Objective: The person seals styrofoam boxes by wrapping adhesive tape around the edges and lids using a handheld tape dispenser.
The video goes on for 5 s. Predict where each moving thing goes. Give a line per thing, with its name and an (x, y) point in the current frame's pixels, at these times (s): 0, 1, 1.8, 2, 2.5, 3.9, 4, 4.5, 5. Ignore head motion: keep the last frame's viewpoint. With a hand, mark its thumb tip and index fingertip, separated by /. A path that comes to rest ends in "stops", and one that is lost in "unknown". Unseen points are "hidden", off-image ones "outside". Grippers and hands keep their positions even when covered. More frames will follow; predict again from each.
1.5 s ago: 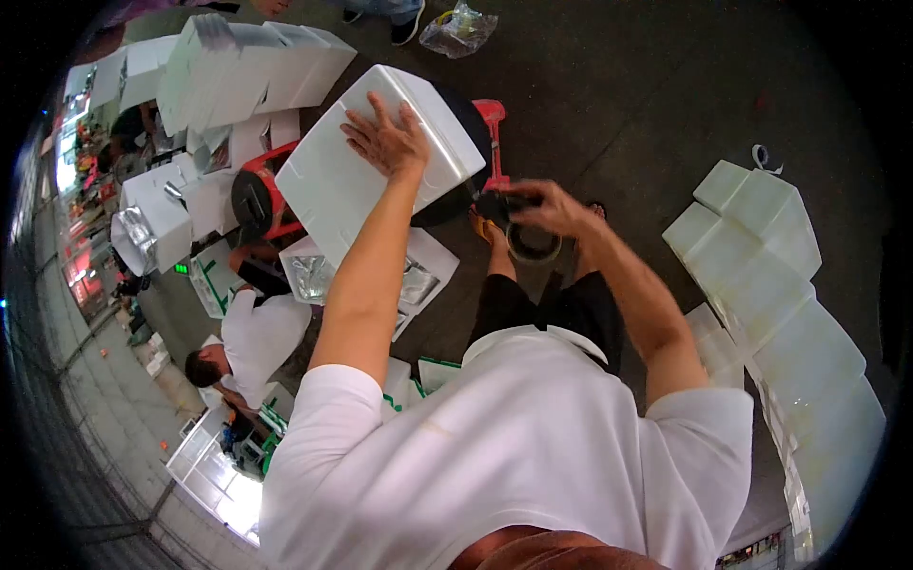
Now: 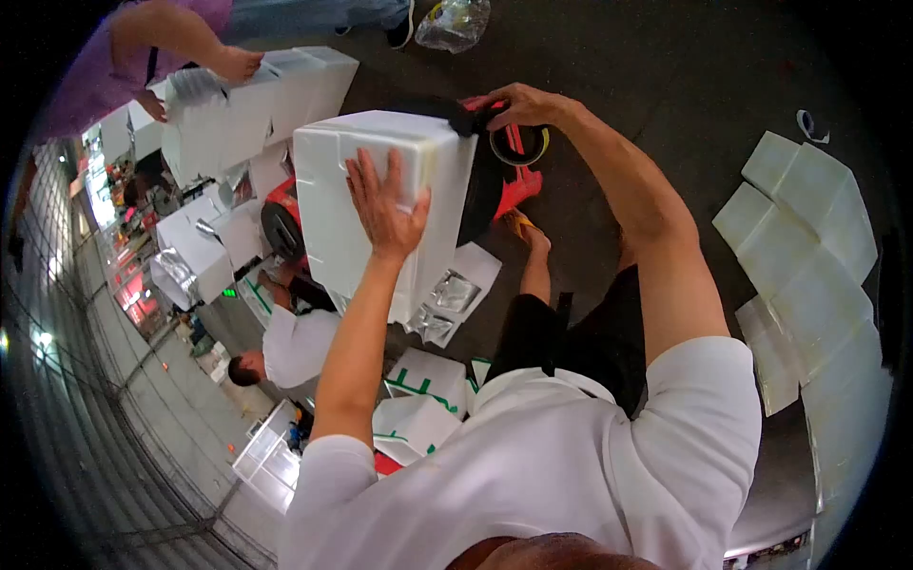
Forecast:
white styrofoam box: (385, 207) (400, 191) (379, 210) (378, 205) (386, 212) (310, 244) (310, 252) (302, 280) (321, 249)
black tape dispenser with tape roll: (506, 133) (533, 192) (514, 163) (536, 218) (508, 242) (369, 355) (372, 371) (504, 313) (595, 179)
left hand: (429, 188)/(399, 145) (358, 84)/(308, 96) (438, 195)/(391, 146) (419, 162)/(359, 126) (330, 122)/(295, 147) (273, 276)/(281, 255) (266, 273)/(270, 254) (292, 300)/(258, 288) (264, 251)/(256, 226)
right hand: (492, 138)/(476, 116) (520, 173)/(515, 147) (504, 155)/(499, 130) (526, 205)/(519, 181) (503, 221)/(498, 194) (370, 359)/(372, 347) (368, 376)/(376, 364) (500, 324)/(521, 279) (603, 182)/(621, 130)

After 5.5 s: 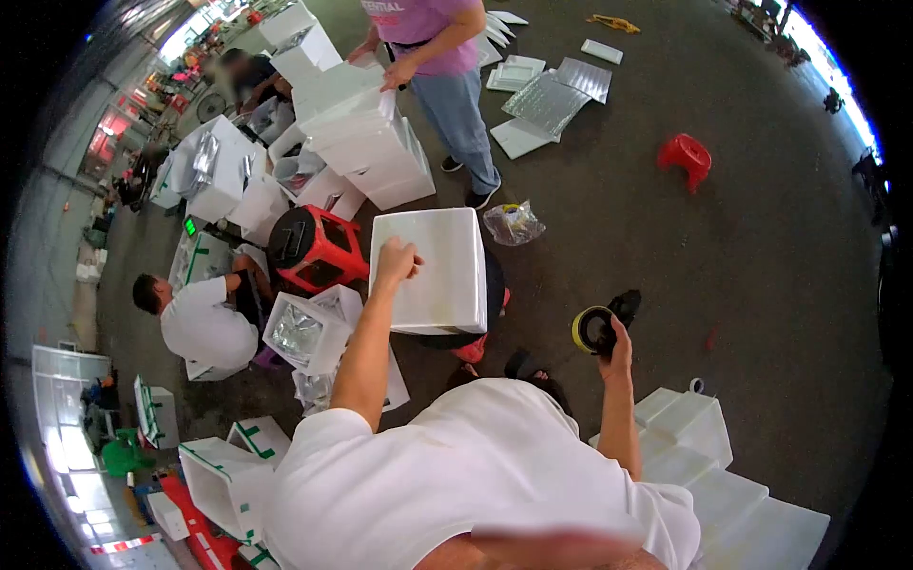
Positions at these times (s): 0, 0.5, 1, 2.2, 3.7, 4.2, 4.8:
white styrofoam box: (428, 271) (424, 272) (426, 277) (421, 273) (467, 238) (464, 233) (483, 244)
black tape dispenser with tape roll: (603, 325) (603, 329) (585, 315) (589, 273) (522, 260) (510, 259) (522, 266)
left hand: (411, 247)/(397, 232) (409, 256)/(395, 244) (411, 275)/(392, 260) (400, 288)/(390, 277) (471, 250)/(473, 216) (465, 247)/(465, 219) (481, 230)/(475, 207)
right hand: (616, 318)/(608, 313) (615, 322)/(606, 318) (600, 307)/(591, 305) (598, 265)/(594, 263) (520, 247)/(514, 247) (504, 257)/(492, 249) (516, 259)/(509, 250)

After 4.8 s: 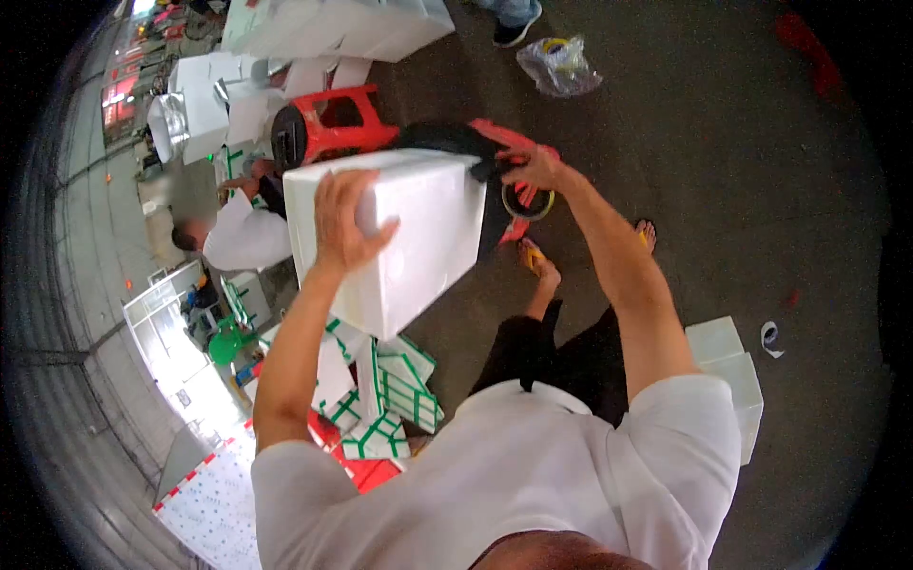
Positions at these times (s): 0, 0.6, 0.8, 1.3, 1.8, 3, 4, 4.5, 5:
white styrofoam box: (385, 232) (391, 208) (381, 203) (378, 216) (371, 228) (335, 283) (316, 293) (317, 287) (331, 284)
black tape dispenser with tape roll: (519, 188) (493, 162) (480, 145) (488, 197) (524, 257) (711, 256) (579, 268) (629, 387) hidden
left hand: (385, 203)/(366, 165) (395, 168)/(357, 133) (464, 237)/(453, 183) (432, 153)/(409, 117) (312, 164)/(295, 161) (349, 261)/(330, 228) (336, 287)/(327, 247) (341, 285)/(323, 238) (346, 273)/(325, 232)
right hand: (504, 181)/(500, 157) (482, 148)/(476, 127) (466, 137)/(464, 120) (476, 187)/(478, 163) (507, 247)/(503, 223) (691, 248)/(690, 231) (586, 265)/(612, 260) (647, 388)/(646, 387) unknown

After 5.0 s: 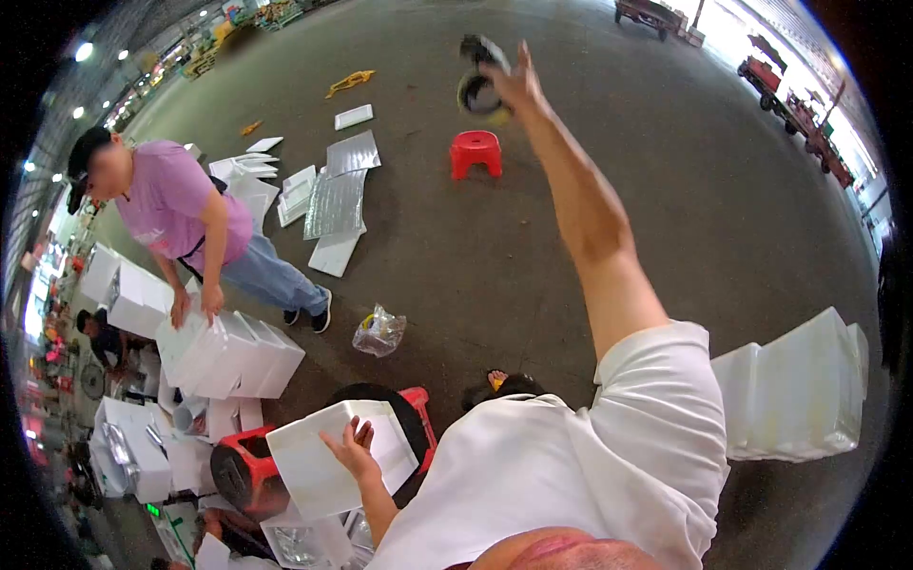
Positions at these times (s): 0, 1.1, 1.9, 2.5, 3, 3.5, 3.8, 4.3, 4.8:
white styrofoam box: (341, 456) (335, 458) (336, 462) (343, 452) (345, 453) (346, 440) (334, 444) (325, 441) (325, 437)
black tape dispenser with tape roll: (482, 80) (572, 362) (456, 333) (386, 360) (373, 373) (370, 375) (401, 386) (356, 376) (352, 375)
left hand: (347, 426)/(321, 432) (358, 420)/(326, 399) (356, 420)/(326, 402) (355, 417)/(327, 397) (342, 405)/(315, 395) (346, 389)/(320, 381) (285, 394)/(265, 406) (381, 438)/(345, 403) (377, 437)/(354, 411)
right hand: (484, 75)/(525, 54) (573, 345)/(578, 340) (449, 317)/(447, 325) (370, 351)/(365, 348) (364, 380)/(353, 381) (361, 372)/(350, 368) (389, 385)/(376, 376) (343, 370)/(336, 365) (336, 371)/(332, 367)

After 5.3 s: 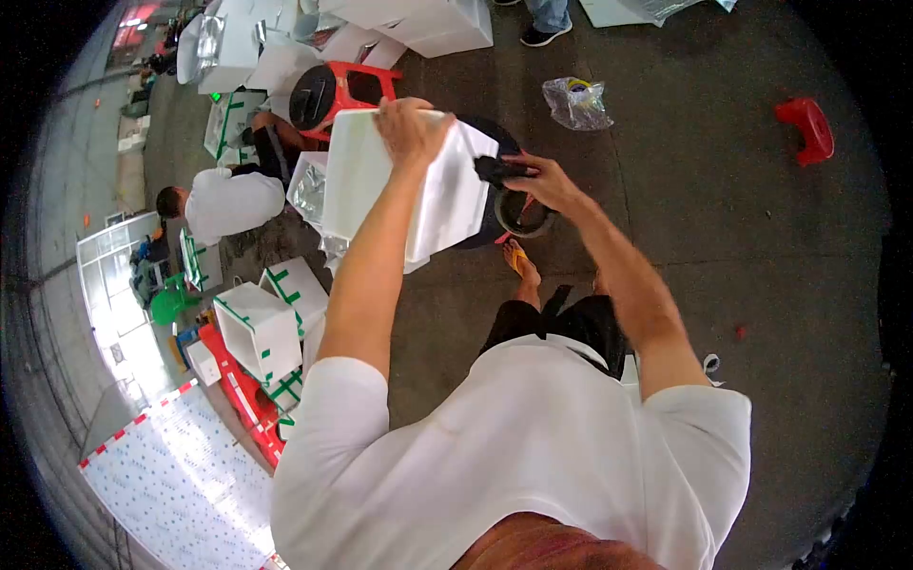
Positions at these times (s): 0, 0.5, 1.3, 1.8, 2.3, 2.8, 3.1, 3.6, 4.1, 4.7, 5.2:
white styrofoam box: (407, 185) (412, 194) (410, 197) (395, 198) (371, 206) (351, 216) (348, 214) (300, 214) (375, 199) (471, 188) (481, 177)
black tape dispenser with tape roll: (516, 199) (547, 234) (528, 196) (644, 159) (475, 194) (373, 112) (357, 120) (400, 164) (522, 206) (572, 210) (553, 187)
left hand: (444, 118)/(415, 102) (408, 129)/(360, 111) (362, 149)/(325, 157) (234, 316)/(245, 296) (336, 248)/(346, 236) (297, 248)/(317, 239) (334, 224)/(347, 200) (303, 241)/(321, 214) (405, 240)/(367, 218) (494, 226)/(507, 195) (498, 222)/(505, 193)
right hand: (501, 185)/(497, 165) (526, 220)/(517, 197) (553, 169)/(559, 160) (666, 144)/(651, 135) (483, 178)/(473, 171) (375, 89)/(361, 96) (345, 111)/(357, 116) (402, 144)/(385, 149) (537, 195)/(525, 199) (574, 196)/(578, 179) (545, 178)/(542, 163)

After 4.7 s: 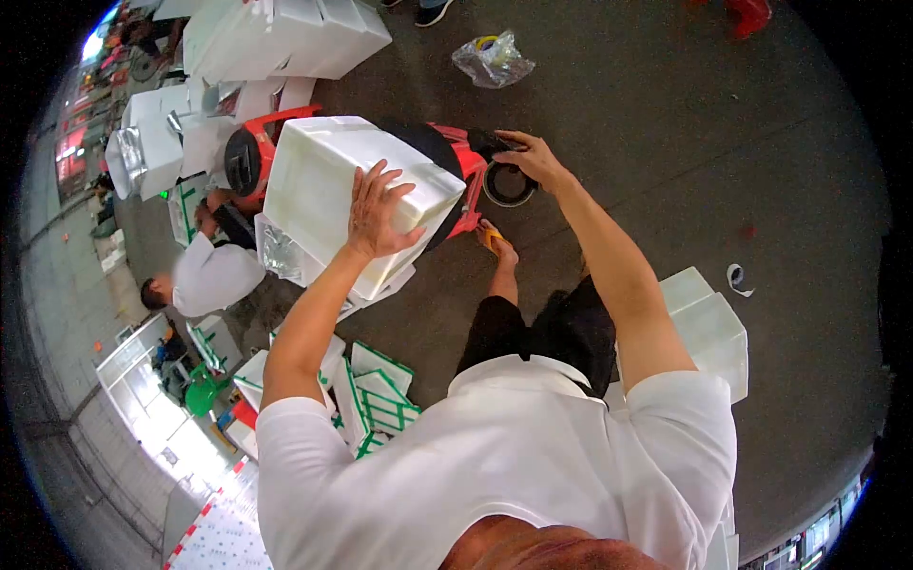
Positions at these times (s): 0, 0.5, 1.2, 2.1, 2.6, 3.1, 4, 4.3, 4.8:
white styrofoam box: (359, 199) (372, 181) (370, 187) (386, 183) (385, 187) (388, 200) (385, 210) (391, 196) (376, 187)
black tape dispenser with tape roll: (502, 171) (480, 154) (463, 143) (544, 262) (569, 195) (613, 230) (477, 189) (468, 177) (507, 195)
left hand: (417, 225)/(414, 187) (420, 219)/(413, 185) (387, 144)/(365, 117) (375, 130)/(327, 114) (398, 149)/(368, 117) (574, 197)/(577, 211) (414, 145)/(419, 129) (416, 125)/(420, 107) (406, 165)/(408, 138)
right hand: (496, 156)/(497, 134) (465, 149)/(460, 134) (450, 139)/(442, 119) (526, 253)/(510, 237) (569, 178)/(575, 170) (614, 232)/(630, 200) (473, 182)/(474, 159) (464, 169)/(467, 148) (495, 186)/(487, 164)

